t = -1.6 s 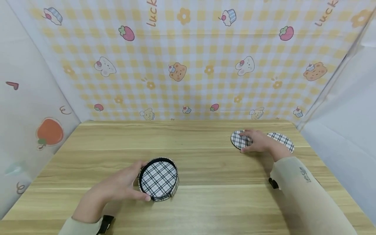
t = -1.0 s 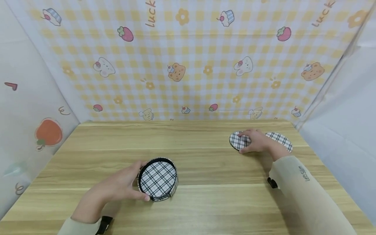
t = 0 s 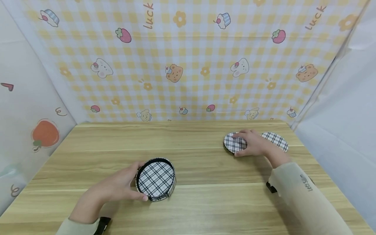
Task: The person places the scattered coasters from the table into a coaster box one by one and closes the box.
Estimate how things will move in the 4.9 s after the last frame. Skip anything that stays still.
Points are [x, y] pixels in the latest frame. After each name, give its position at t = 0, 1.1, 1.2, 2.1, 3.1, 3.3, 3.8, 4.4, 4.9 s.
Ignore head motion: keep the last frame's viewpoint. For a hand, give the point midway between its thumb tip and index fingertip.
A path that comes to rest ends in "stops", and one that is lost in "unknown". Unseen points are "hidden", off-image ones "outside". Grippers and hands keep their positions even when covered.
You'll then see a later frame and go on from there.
black-and-white plaid coaster: [236, 142] [216, 149] [213, 149] [183, 163] [154, 178] stops
right hand: [232, 145] [212, 153] [209, 154] [179, 169] [151, 184] [150, 184] [153, 181] [190, 162] [219, 150]

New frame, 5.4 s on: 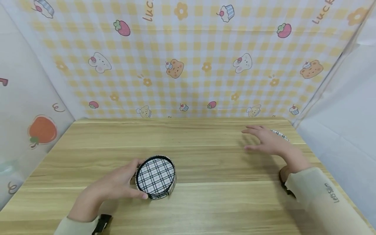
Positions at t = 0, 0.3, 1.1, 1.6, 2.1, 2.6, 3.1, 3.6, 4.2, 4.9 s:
black-and-white plaid coaster: [278, 136] [278, 136] [274, 140] [273, 140] [272, 142] [268, 140] [260, 142] [249, 142] [235, 144] [220, 149]
right hand: [242, 140] [250, 138] [264, 139] [266, 141] [266, 141] [261, 141] [254, 143] [244, 143] [231, 146] [215, 153]

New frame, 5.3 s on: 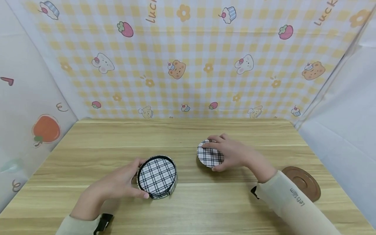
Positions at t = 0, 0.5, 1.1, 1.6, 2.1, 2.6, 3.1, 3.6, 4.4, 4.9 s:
black-and-white plaid coaster: [211, 153] [198, 159] [178, 166] [159, 173] [153, 176] [155, 177] stops
right hand: [205, 159] [192, 164] [171, 172] [153, 180] [147, 184] [150, 181] [180, 169] [218, 162] [281, 166] [302, 182]

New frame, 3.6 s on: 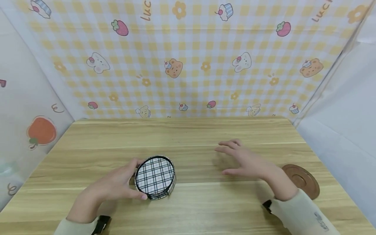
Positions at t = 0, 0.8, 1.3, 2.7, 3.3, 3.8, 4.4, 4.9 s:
round brown wooden lid: [300, 181] [300, 181] [300, 181] [291, 177] [274, 168] [252, 161] [227, 158] [207, 161]
right hand: [216, 162] [279, 164] [301, 180] [288, 179] [270, 171] [250, 164] [225, 161] [204, 163]

